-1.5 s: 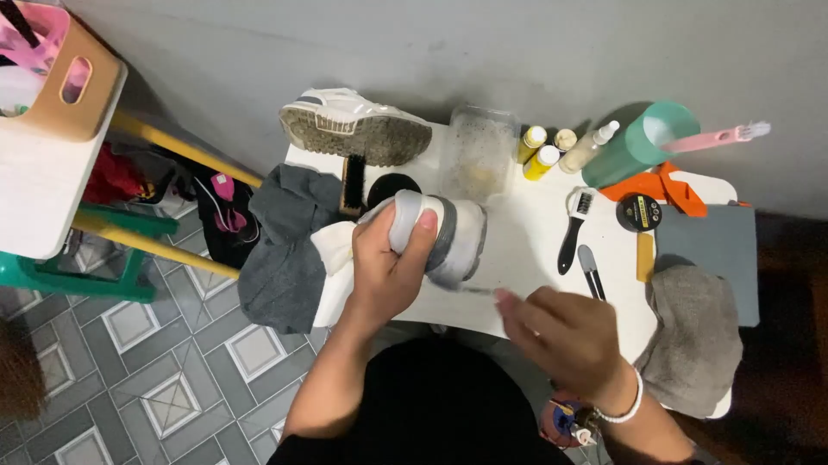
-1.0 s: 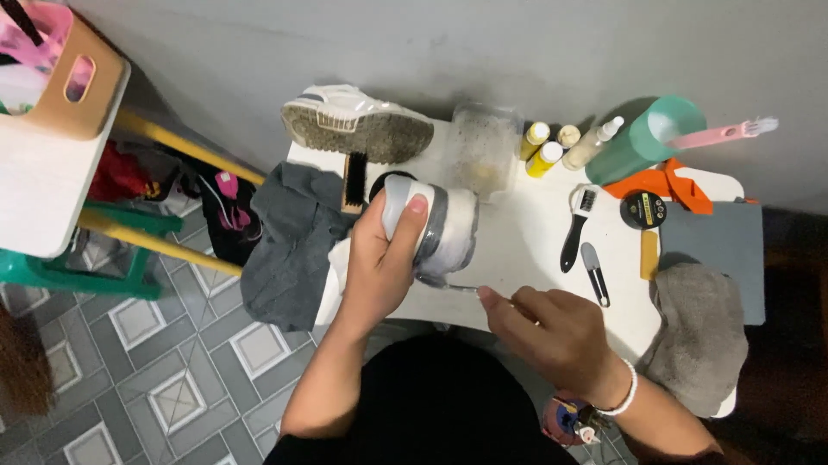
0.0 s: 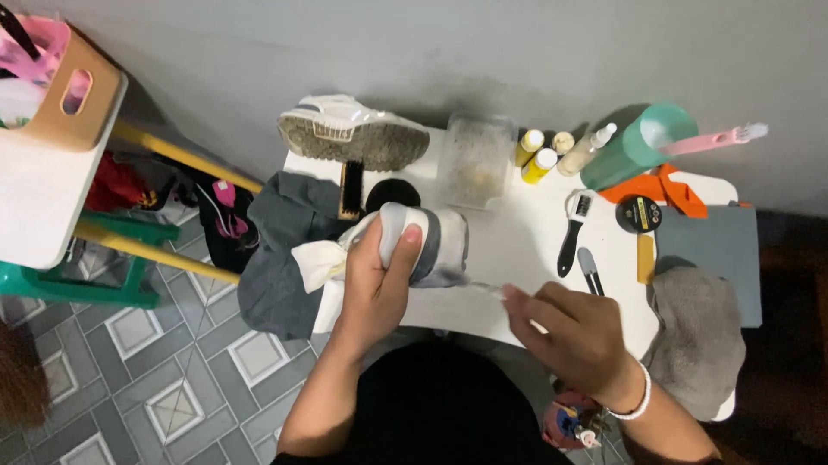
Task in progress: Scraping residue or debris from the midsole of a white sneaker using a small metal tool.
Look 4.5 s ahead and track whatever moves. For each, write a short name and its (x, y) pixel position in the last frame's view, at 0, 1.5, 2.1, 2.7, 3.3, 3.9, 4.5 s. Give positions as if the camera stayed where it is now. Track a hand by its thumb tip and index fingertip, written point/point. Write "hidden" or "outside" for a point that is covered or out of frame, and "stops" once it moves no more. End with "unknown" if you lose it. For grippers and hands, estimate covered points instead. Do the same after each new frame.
white sneaker with gray heel trim: (422, 251) (432, 235) (422, 230) (411, 234) (412, 234) (417, 242) (431, 237)
small clear-handled toothbrush: (489, 288) (471, 262) (459, 259) (442, 263) (436, 265) (456, 249) (466, 245)
left hand: (410, 229)/(402, 259) (420, 228)/(417, 202) (403, 220)/(391, 191) (389, 212)/(372, 178) (385, 208)/(364, 183) (393, 210)/(389, 189) (419, 219)/(403, 186)
right hand: (509, 299)/(512, 297) (473, 285)/(477, 262) (465, 283)/(468, 267) (452, 281)/(446, 293) (447, 284)/(443, 300) (459, 272)/(463, 256) (470, 265)/(461, 254)

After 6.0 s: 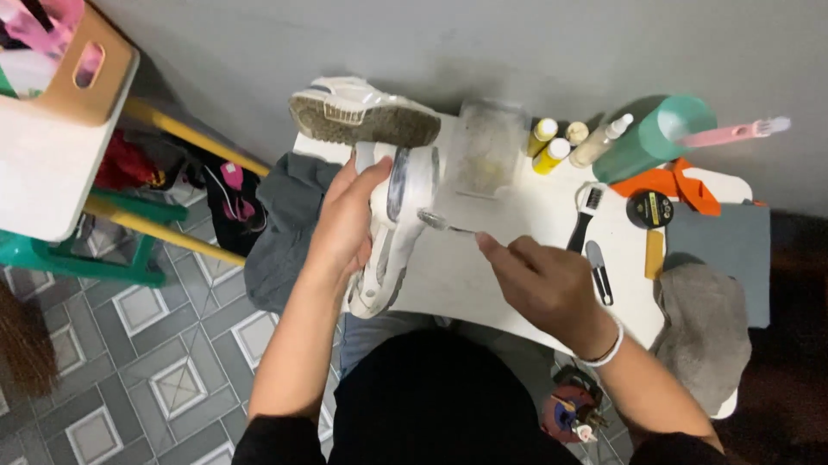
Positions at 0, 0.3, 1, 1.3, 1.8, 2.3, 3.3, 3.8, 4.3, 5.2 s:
white sneaker with gray heel trim: (395, 226) (395, 226) (396, 221) (399, 220) (401, 216) (406, 220) (409, 232) (417, 219) (440, 215) (436, 211)
small clear-handled toothbrush: (463, 231) (441, 248) (426, 286) (431, 284) (438, 284) (450, 258) (466, 240) (476, 241) (497, 226) (482, 234)
left hand: (384, 158)/(374, 147) (371, 168)/(376, 165) (399, 146)/(403, 145) (395, 146)/(395, 141) (389, 146)/(390, 141) (399, 154)/(406, 150) (401, 178)/(401, 177) (402, 173)/(421, 178) (424, 199)/(427, 179) (416, 187)/(420, 179)
right hand: (501, 252)/(477, 242) (485, 263)/(461, 261) (463, 300)/(441, 293) (474, 302)/(443, 289) (478, 302)/(447, 286) (492, 278)/(464, 264) (500, 261)/(485, 256) (500, 253)/(498, 261) (503, 245)/(499, 268) (484, 259)/(489, 238)

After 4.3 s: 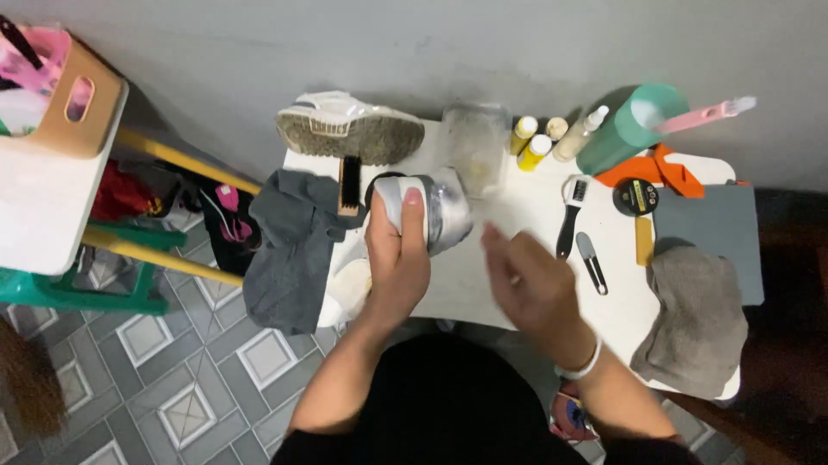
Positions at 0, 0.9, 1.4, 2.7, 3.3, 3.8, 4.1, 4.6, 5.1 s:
white sneaker with gray heel trim: (427, 217) (422, 213) (413, 209) (404, 206) (409, 207) (396, 198) (392, 203) (385, 219) (404, 225)
small clear-handled toothbrush: (481, 222) (468, 232) (457, 244) (455, 221) (457, 216) (449, 231) (451, 226) (452, 225) (472, 229)
left hand: (409, 202)/(411, 183) (400, 191)/(405, 184) (388, 187)/(387, 170) (370, 183)/(366, 160) (383, 181)/(396, 178) (364, 175)/(379, 175) (363, 175)/(377, 183) (368, 184)/(373, 216) (396, 185)/(397, 225)
right hand: (488, 240)/(487, 263) (473, 256)/(475, 235) (467, 266)/(459, 259) (456, 247)/(465, 273) (464, 237)/(465, 231) (458, 263)/(458, 239) (462, 249)/(462, 233) (479, 238)/(472, 241) (492, 240)/(495, 253)

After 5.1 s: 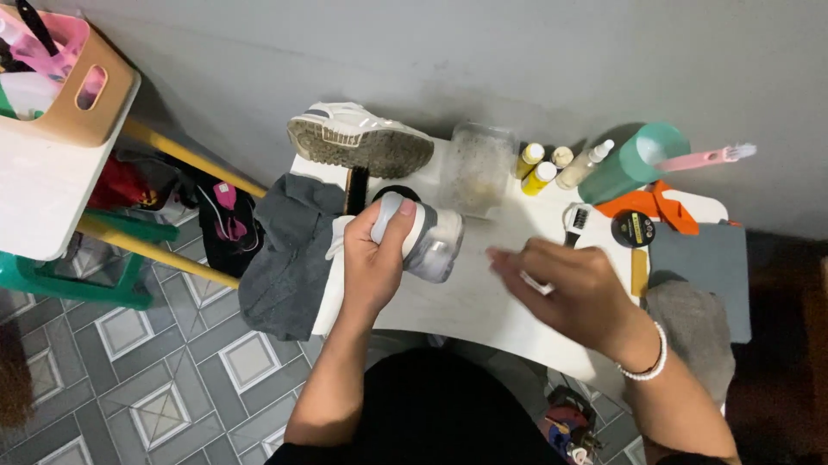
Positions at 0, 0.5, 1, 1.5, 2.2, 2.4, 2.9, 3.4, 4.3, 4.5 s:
white sneaker with gray heel trim: (414, 243) (399, 266) (383, 277) (380, 282) (382, 282) (386, 285) (383, 263) (409, 242) stops
small clear-handled toothbrush: (481, 252) (461, 266) (435, 308) (436, 300) (498, 204) (500, 202) (504, 202) (469, 276) (455, 277) (454, 290)
left hand: (409, 203)/(407, 242) (398, 259)/(380, 298) (369, 286)/(357, 316) (356, 295)/(344, 327) (374, 299)/(338, 332) (383, 304)/(336, 329) (355, 279)/(337, 312) (385, 247)/(367, 290) stops
right hand: (500, 264)/(502, 277) (482, 275)/(481, 282) (442, 314)/(454, 323) (444, 307)/(458, 321) (508, 216)/(504, 209) (511, 214)/(507, 206) (513, 216)/(511, 208) (480, 285)/(481, 289) (469, 292)/(471, 299) (463, 304)/(466, 315)

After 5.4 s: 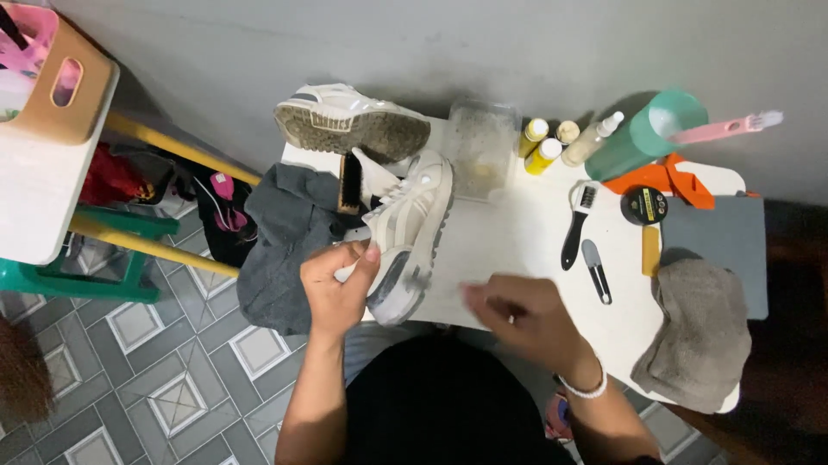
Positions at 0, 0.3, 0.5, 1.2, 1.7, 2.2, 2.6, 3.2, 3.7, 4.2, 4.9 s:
small clear-handled toothbrush: (455, 287) (466, 260) (468, 257) (449, 305) (435, 308) (453, 286) (449, 282) (455, 264) (467, 255) (461, 260) (460, 256)
left hand: (378, 244)/(363, 288) (370, 250)/(355, 292) (370, 246)/(354, 289) (374, 238)/(359, 284) (376, 233)/(359, 280) (372, 246)/(351, 290) (369, 247)/(346, 292) (375, 250)/(350, 295) (367, 245)/(346, 287) stops
right hand: (466, 297)/(473, 309) (476, 273)/(475, 272) (479, 269)/(479, 270) (457, 316)/(469, 323) (457, 320)/(462, 329) (461, 293)/(471, 308) (461, 292)/(470, 305) (467, 277)/(470, 287) (473, 267)/(478, 279) (464, 270)/(472, 285) (471, 266)/(470, 279)

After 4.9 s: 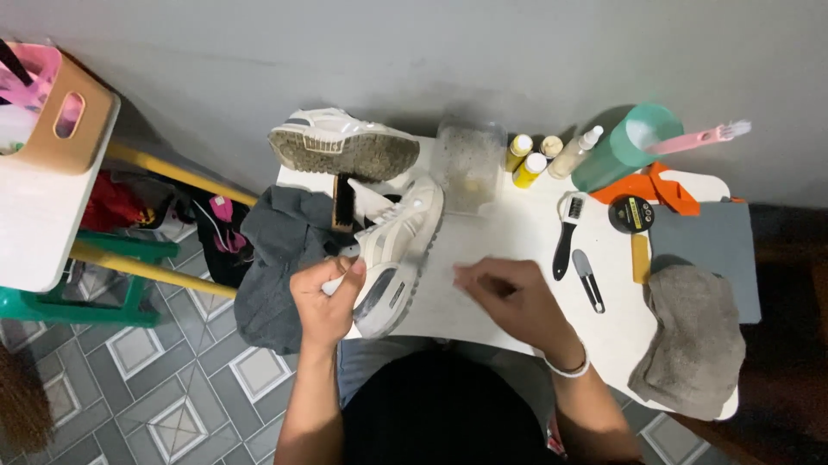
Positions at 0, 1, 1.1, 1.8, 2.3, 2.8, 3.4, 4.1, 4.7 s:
small clear-handled toothbrush: (449, 269) (452, 262) (442, 281) (438, 288) (455, 274) (488, 201) (445, 277) (456, 266) (463, 250)
right hand: (460, 279)/(460, 291) (462, 271)/(464, 288) (449, 290)/(454, 302) (450, 295)/(459, 310) (460, 285)/(466, 293) (499, 215)/(495, 213) (461, 293)/(457, 290) (468, 276)/(466, 280) (475, 263)/(478, 267)

